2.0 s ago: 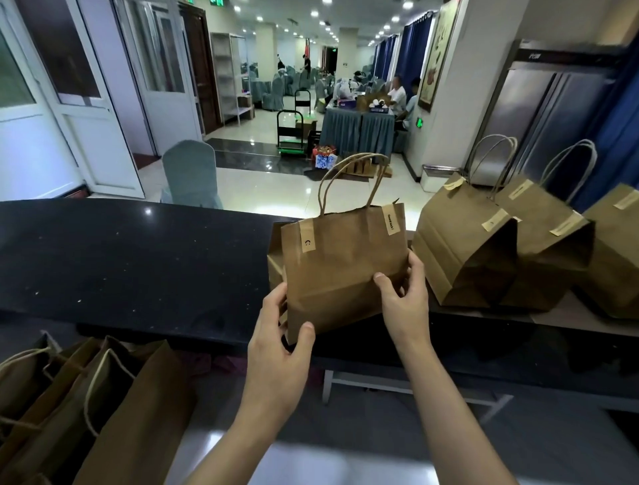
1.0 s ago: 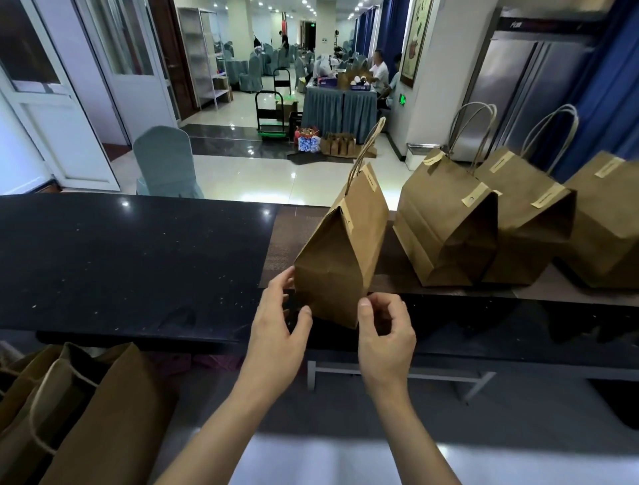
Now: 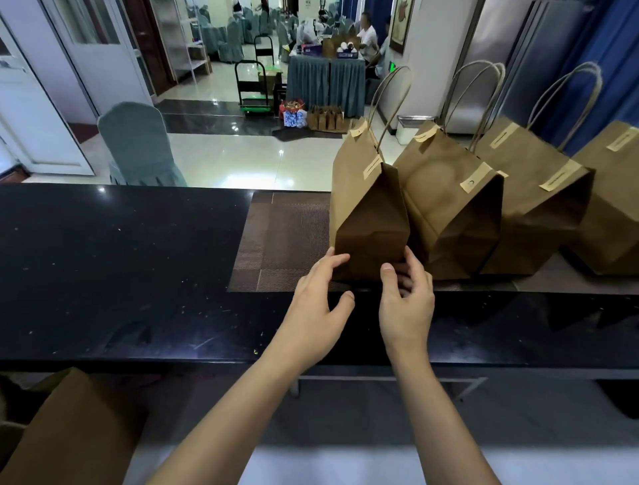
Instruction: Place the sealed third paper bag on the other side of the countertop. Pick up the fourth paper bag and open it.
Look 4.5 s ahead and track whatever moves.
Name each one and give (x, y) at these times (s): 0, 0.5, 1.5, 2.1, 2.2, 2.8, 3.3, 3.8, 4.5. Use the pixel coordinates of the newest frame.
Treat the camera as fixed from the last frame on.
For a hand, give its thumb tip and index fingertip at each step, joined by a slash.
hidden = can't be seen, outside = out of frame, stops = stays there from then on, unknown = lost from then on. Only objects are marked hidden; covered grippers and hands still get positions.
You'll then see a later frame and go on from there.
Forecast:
open brown paper bag: (65, 430) (65, 430) (65, 430) (65, 430) (65, 430) (64, 466) (88, 484) outside outside
left hand: (350, 292)/(351, 253) (326, 301)/(326, 260) outside outside outside outside outside outside unknown
right hand: (389, 263)/(406, 244) (378, 268)/(400, 248) (81, 334)/(87, 313) (30, 405)/(17, 403) (40, 407)/(32, 404) (32, 409)/(38, 420) (90, 452)/(56, 455) outside/(55, 450) outside

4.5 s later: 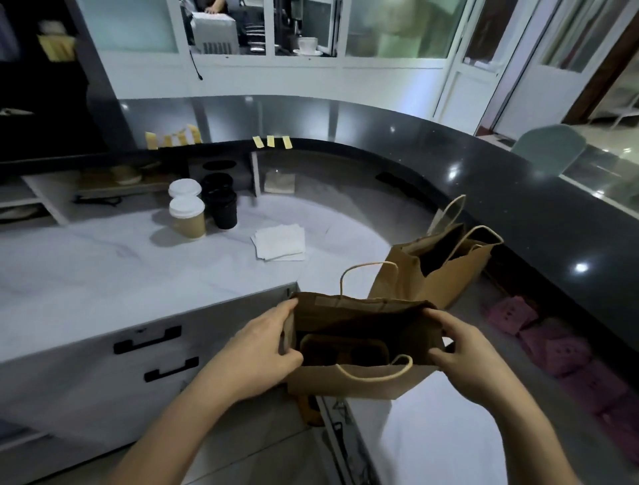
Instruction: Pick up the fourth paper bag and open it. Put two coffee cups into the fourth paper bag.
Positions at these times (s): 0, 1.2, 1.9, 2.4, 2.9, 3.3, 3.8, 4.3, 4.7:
open brown paper bag: (359, 347) (151, 307) (111, 261) (109, 245) stops
brown coffee cup with white lid: (188, 217) (188, 217) (188, 217) (188, 217) (188, 217) (188, 217) (184, 215) (159, 190) (87, 115)
left hand: (296, 347)/(296, 289) (8, 319)/(2, 270) (7, 238)/outside (27, 218)/(3, 184) (37, 211)/(13, 182) (36, 212)/(13, 185) stops
right hand: (430, 349)/(419, 303) (166, 269)/(155, 240) (131, 218)/(124, 194) (123, 200)/(123, 179) (106, 190)/(110, 173) (162, 189)/(178, 177) (164, 212)/(187, 194) (133, 190)/(161, 170) (71, 123)/(97, 93)

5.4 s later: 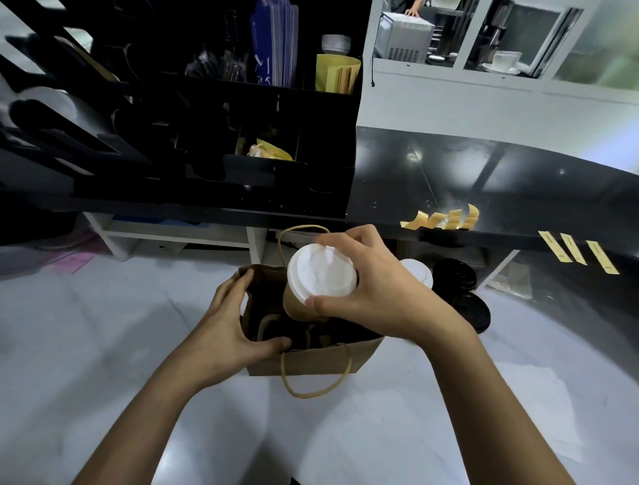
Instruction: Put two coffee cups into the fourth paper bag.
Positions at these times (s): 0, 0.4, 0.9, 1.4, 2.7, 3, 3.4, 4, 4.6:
open brown paper bag: (310, 330) (311, 328) (302, 324) (302, 320) (308, 318) (310, 318) stops
brown coffee cup with white lid: (318, 281) (307, 297) (282, 313) (270, 323) (279, 321) stops
brown coffee cup with white lid: (416, 275) (416, 275) (416, 275) (416, 275) (416, 275) (416, 275) (416, 275) (404, 280) (401, 281)
right hand: (310, 303)/(316, 239) (308, 313)/(293, 254) (290, 331)/(264, 281) (281, 336)/(258, 297) (313, 297)/(305, 274) (379, 264)/(375, 262) (403, 281)/(415, 263) (396, 289)/(414, 263) (391, 288)/(417, 260)

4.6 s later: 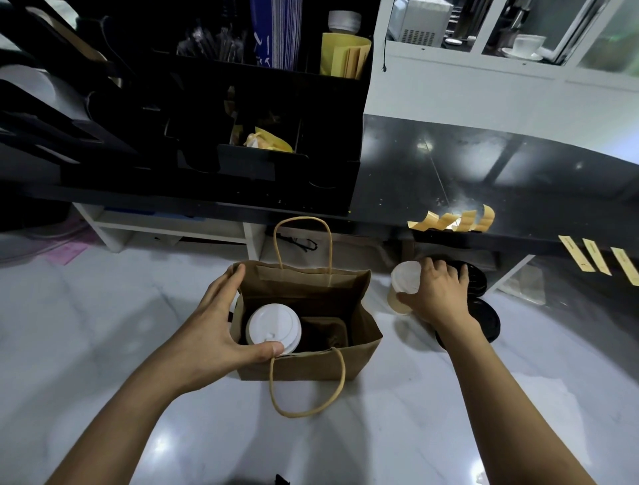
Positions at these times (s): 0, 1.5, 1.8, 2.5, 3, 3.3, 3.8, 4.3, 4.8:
brown coffee cup with white lid: (405, 286) (302, 304) (327, 301) (321, 317) (323, 323) (327, 327) (324, 332) (327, 332) (332, 329)
right hand: (395, 292)/(424, 261) (304, 318)/(319, 255) (323, 320)/(337, 265) (320, 339)/(318, 285) (327, 327)/(323, 283) (341, 318)/(327, 287) (337, 308)/(327, 292) (332, 325)/(327, 295) (363, 305)/(363, 288)

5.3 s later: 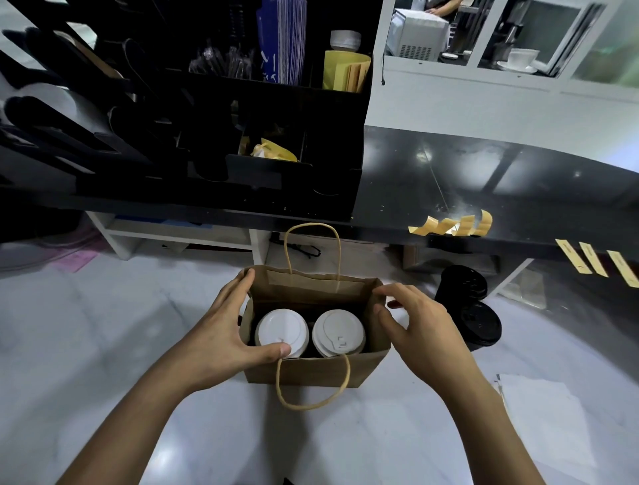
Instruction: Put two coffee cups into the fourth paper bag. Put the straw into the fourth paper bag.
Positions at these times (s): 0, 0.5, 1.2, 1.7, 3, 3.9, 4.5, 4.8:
left hand: (287, 352)/(254, 265) (285, 340)/(251, 268) (264, 311)/(256, 271) (259, 258)/(257, 219) (223, 71)/(215, 36) (224, 88)/(216, 60) (223, 90)/(216, 63) (225, 85)/(217, 57)
right hand: (379, 305)/(374, 293) (370, 316)/(370, 281) (373, 294)/(370, 267) (362, 237)/(355, 208) (256, 47)/(256, 40) (244, 62)/(249, 59) (242, 34)/(241, 33) (249, 25)/(242, 20)

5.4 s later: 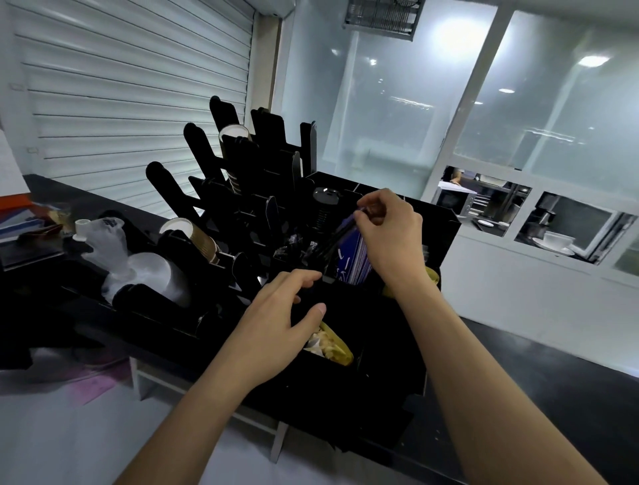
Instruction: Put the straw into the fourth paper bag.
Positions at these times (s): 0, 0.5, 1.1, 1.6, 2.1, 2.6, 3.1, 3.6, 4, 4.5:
dark straws in clear wrappers: (339, 237) (360, 269) (394, 407) outside outside outside hidden hidden hidden hidden
left hand: (323, 303)/(322, 270) (334, 309)/(334, 265) (346, 456)/(360, 432) outside outside outside outside outside outside outside
right hand: (362, 211)/(359, 203) (393, 233)/(397, 220) (432, 363)/(441, 348) outside outside outside outside outside outside outside

